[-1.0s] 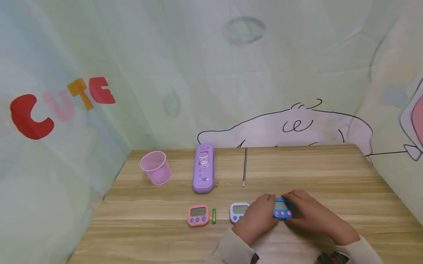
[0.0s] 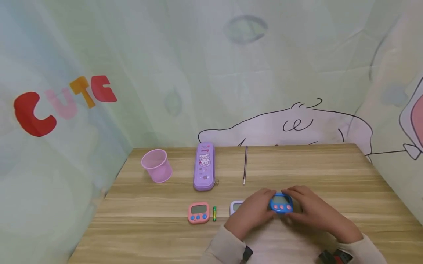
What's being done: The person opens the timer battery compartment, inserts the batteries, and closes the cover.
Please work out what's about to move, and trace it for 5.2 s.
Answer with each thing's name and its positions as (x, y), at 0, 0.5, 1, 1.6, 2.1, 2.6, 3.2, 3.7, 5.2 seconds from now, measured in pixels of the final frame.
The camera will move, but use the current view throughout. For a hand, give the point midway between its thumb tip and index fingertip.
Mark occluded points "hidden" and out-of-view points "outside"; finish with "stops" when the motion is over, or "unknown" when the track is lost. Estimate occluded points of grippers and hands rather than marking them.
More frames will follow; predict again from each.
blue digital timer: (281, 204) (277, 201) (268, 206) (262, 213) (261, 213) (259, 212) (256, 213) (254, 215) (250, 240)
blue battery cover: hidden hidden hidden hidden hidden hidden hidden (261, 215) (258, 242)
left hand: (268, 200) (264, 198) (254, 203) (247, 209) (246, 207) (245, 207) (244, 207) (244, 206) (238, 227)
right hand: (275, 201) (271, 200) (262, 205) (256, 212) (254, 212) (253, 210) (253, 210) (252, 210) (245, 232)

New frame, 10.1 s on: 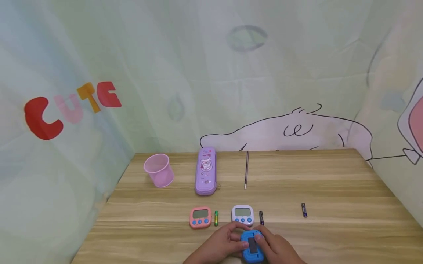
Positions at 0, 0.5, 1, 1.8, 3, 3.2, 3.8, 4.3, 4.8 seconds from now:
blue battery cover: (260, 249) (260, 249) (261, 249) (261, 247) (263, 242) (263, 241) (266, 243) (280, 232) (284, 229)
right hand: (243, 231) (242, 232) (242, 233) (243, 232) (252, 224) (251, 223) (253, 226) (269, 219) (274, 219)

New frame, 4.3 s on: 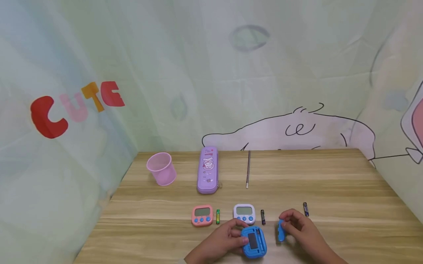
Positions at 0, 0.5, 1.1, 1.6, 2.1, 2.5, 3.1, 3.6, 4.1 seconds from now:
right hand: (271, 218) (275, 218) (272, 220) (272, 221) (271, 220) (272, 220) (283, 213) (293, 204) (294, 206)

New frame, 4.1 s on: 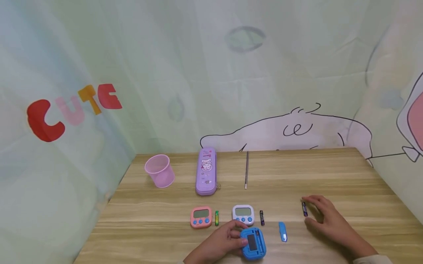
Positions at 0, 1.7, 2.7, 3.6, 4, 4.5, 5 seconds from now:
dark AAA battery: (305, 209) (303, 208) (281, 219) (263, 240) (261, 243) stops
right hand: (293, 206) (292, 206) (270, 215) (254, 235) (252, 238) stops

